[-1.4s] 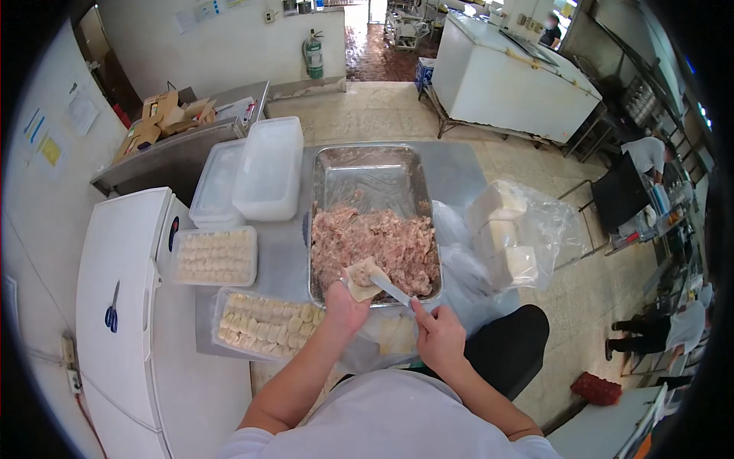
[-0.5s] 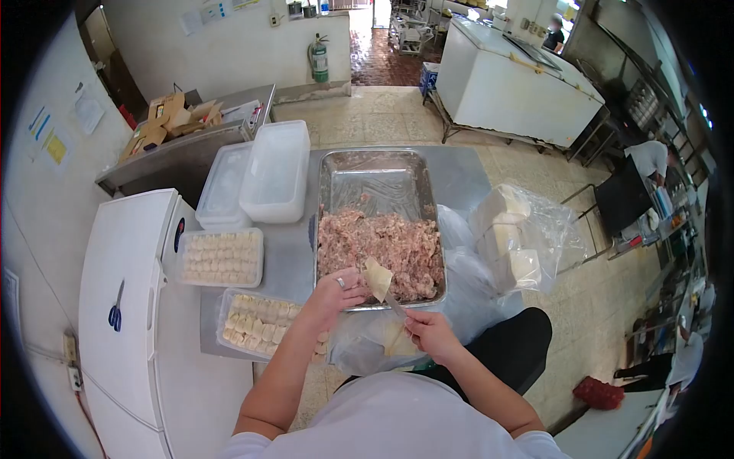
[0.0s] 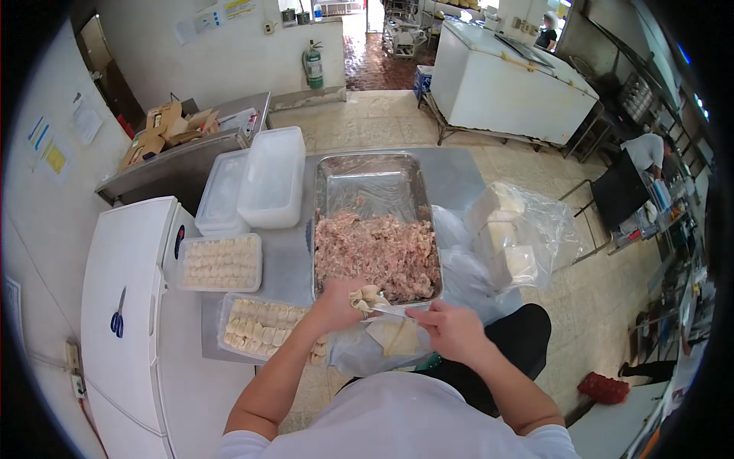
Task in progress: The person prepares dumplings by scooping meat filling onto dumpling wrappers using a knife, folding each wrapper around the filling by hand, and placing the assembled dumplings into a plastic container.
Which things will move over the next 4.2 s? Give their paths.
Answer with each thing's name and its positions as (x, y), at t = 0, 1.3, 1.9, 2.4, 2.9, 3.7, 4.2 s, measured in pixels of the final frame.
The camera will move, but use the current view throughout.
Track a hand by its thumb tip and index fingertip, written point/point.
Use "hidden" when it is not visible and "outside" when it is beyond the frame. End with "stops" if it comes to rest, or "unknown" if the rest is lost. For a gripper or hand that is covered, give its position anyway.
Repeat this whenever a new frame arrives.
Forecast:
metal knife with dark handle: (398, 310) (375, 306) (384, 300) (415, 291) (437, 305) (458, 291) (424, 288)
square dumpling wrapper: (368, 299) (285, 311) (292, 315) hidden hidden hidden hidden
square dumpling wrapper: hidden hidden hidden hidden (410, 331) (387, 311) hidden
left hand: (374, 309)/(371, 296) (297, 311)/(292, 316) (302, 314)/(295, 321) (343, 319)/(340, 317) (408, 347)/(407, 341) (375, 298)/(389, 298) unknown
right hand: (425, 325)/(411, 313) (379, 328)/(381, 335) (389, 324)/(389, 330) (414, 311)/(416, 325) (437, 326)/(434, 333) (460, 312)/(453, 317) (449, 298)/(444, 296)

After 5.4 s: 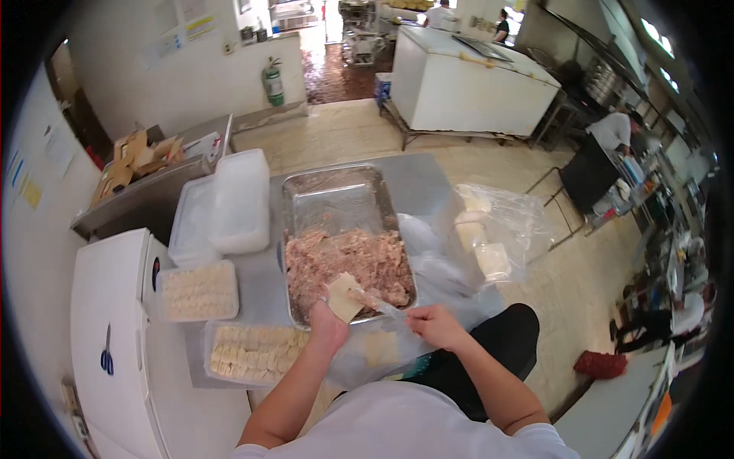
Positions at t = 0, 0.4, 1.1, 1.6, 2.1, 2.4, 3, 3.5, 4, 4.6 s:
metal knife with dark handle: (391, 311) (412, 297) (414, 299) (395, 306) (399, 309) (410, 309) (441, 308) (403, 302) (406, 296) (342, 324)
square dumpling wrapper: (345, 297) (391, 293) (364, 284) (363, 291) (382, 283) (391, 287) (398, 296) (395, 326) (364, 316) (296, 350)
left hand: (320, 285)/(342, 278) (370, 277)/(389, 275) (340, 269)/(363, 266) (335, 275)/(358, 273) (356, 259)/(381, 267) (391, 306)/(395, 297) (412, 309)/(402, 303) (412, 340)/(407, 331) (386, 317)/(384, 324) (307, 340)/(308, 357)
right hand: (409, 324)/(401, 320) (428, 320)/(418, 303) (441, 326)/(434, 309) (417, 323)/(411, 311) (409, 325)/(402, 316) (426, 329)/(421, 316) (455, 334)/(455, 322) (412, 328)/(408, 324) (408, 322)/(404, 323) (351, 345)/(350, 346)

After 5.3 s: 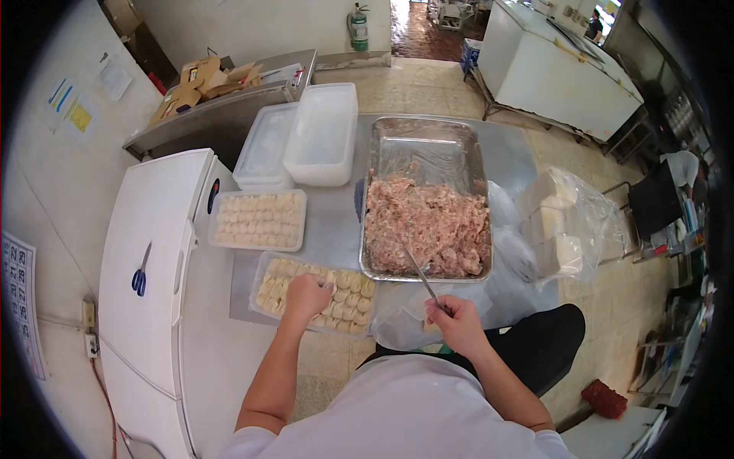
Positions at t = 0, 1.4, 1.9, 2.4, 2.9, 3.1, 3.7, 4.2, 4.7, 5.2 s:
metal knife with dark handle: (425, 283) (492, 280) (482, 264) (462, 263) (457, 276) (456, 277) (445, 271) (445, 272) (442, 281) (437, 281)
square dumpling wrapper: hidden (449, 304) (425, 282) (401, 268) (386, 260) (401, 256) (416, 257) (413, 253) (423, 248) (411, 266)
left hand: (332, 285)/(324, 290) (448, 311)/(449, 312) (408, 266)/(421, 266) (386, 257)/(400, 253) (366, 244)/(385, 240) (386, 242)/(406, 240) (391, 246)/(412, 242) (387, 240)/(405, 236) (401, 230)/(420, 235) (417, 279)/(410, 261)
right hand: (429, 308)/(426, 310) (488, 304)/(483, 305) (500, 283)/(494, 274) (477, 274)/(473, 266) (476, 282)/(470, 280) (473, 288)/(465, 286) (476, 296)/(461, 273) (471, 297)/(458, 277) (448, 301)/(441, 286) (464, 302)/(451, 286)

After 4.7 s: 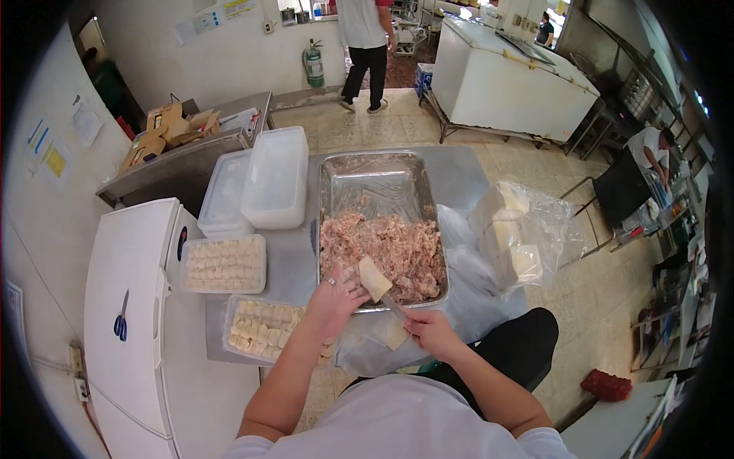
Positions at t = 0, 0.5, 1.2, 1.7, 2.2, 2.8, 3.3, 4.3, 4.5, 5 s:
metal knife with dark handle: (396, 308) (384, 309) (382, 298) (386, 295) (386, 300) (395, 299) (420, 290) (428, 295) (427, 301) (421, 297)
square dumpling wrapper: (374, 279) (360, 297) (370, 335) (275, 307) (292, 313) (286, 312) hidden hidden hidden hidden
square dumpling wrapper: hidden hidden hidden hidden hidden hidden (397, 331) (403, 328) (385, 324) (350, 310)
left hand: (346, 266)/(366, 267) (367, 308)/(359, 293) (392, 339)/(384, 336) (285, 307)/(284, 313) (301, 315)/(292, 317) (294, 307)/(288, 316) (327, 314)/(325, 313) (388, 327)/(390, 324) (371, 314)/(377, 310) (333, 304)/(347, 296)
right hand: (404, 325)/(396, 312) (413, 325)/(398, 312) (381, 330)/(379, 331) (383, 325)/(383, 326) (386, 329)/(385, 330) (396, 329)/(394, 330) (417, 316)/(418, 325) (432, 320)/(427, 322) (444, 312)/(440, 306) (438, 302)/(439, 304)

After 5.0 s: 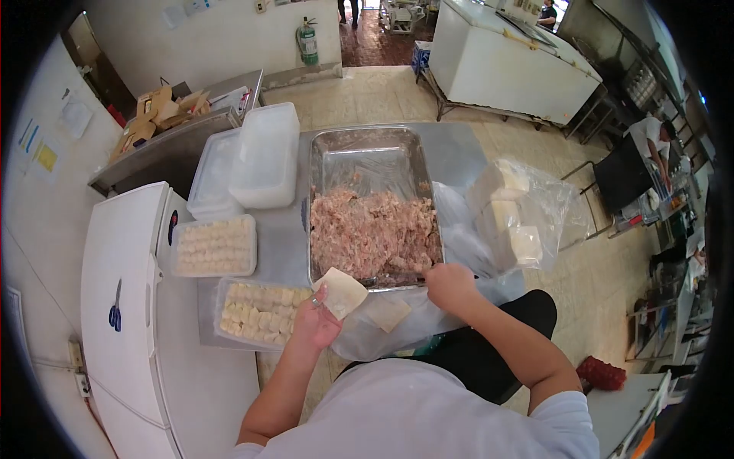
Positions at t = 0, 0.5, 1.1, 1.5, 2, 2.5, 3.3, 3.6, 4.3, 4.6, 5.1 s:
metal knife with dark handle: (415, 279) (403, 280) (375, 274) (368, 270) (364, 281) (376, 285) (364, 295) (373, 278) (362, 288) (364, 290) (403, 274)
square dumpling wrapper: (339, 293) (326, 286) (359, 264) (348, 266) (336, 261) (339, 279) (363, 325) (327, 314) (260, 302) (263, 306) hidden
left hand: (323, 286)/(338, 278) (304, 272)/(324, 266) (330, 254)/(350, 243) (320, 252)/(339, 243) (312, 250)/(337, 243) (353, 294)/(349, 281) (380, 333)/(376, 325) (345, 313)/(343, 315) (274, 306)/(266, 309) (278, 305)/(267, 315) (314, 304)/(307, 301)
right hand: (433, 284)/(434, 286) (426, 284)/(425, 284) (401, 299)/(388, 282) (400, 295)/(386, 277) (391, 303)/(378, 287) (393, 310)/(378, 297) (375, 317)/(373, 321) (378, 304)/(380, 312) (370, 312)/(369, 317) (370, 313)/(370, 320) (405, 295)/(407, 308)

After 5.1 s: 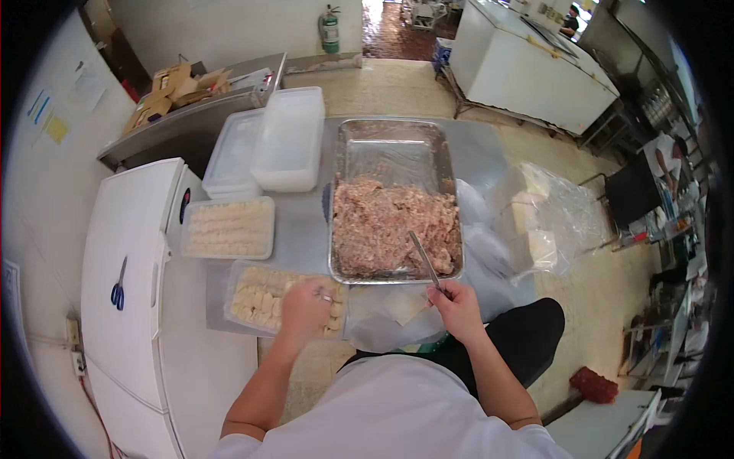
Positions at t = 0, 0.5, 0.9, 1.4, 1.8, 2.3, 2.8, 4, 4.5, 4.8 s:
metal knife with dark handle: (429, 267) (445, 277) (435, 282) (441, 269) (429, 274) (432, 276) (445, 267) (425, 273) (449, 264) (440, 266)
square dumpling wrapper: (409, 306) (418, 308) (418, 307) (387, 291) (360, 275) (361, 262) (382, 251) (402, 250) (404, 254) (407, 260)
left hand: (336, 292)/(328, 289) (410, 307)/(408, 305) (404, 302)/(406, 300) (372, 281)/(380, 277) (342, 270)/(354, 264) (347, 254)/(358, 245) (359, 236)/(376, 231) (376, 235)/(397, 233) (375, 237)/(399, 236) (382, 241)/(404, 242)
right hand: (429, 289)/(430, 302) (446, 301)/(444, 311) (439, 302)/(437, 312) (459, 277)/(455, 275) (453, 281)/(448, 276) (450, 287)/(441, 283) (457, 281)/(451, 269) (449, 311)/(441, 286) (457, 292)/(450, 271) (455, 290)/(449, 271)

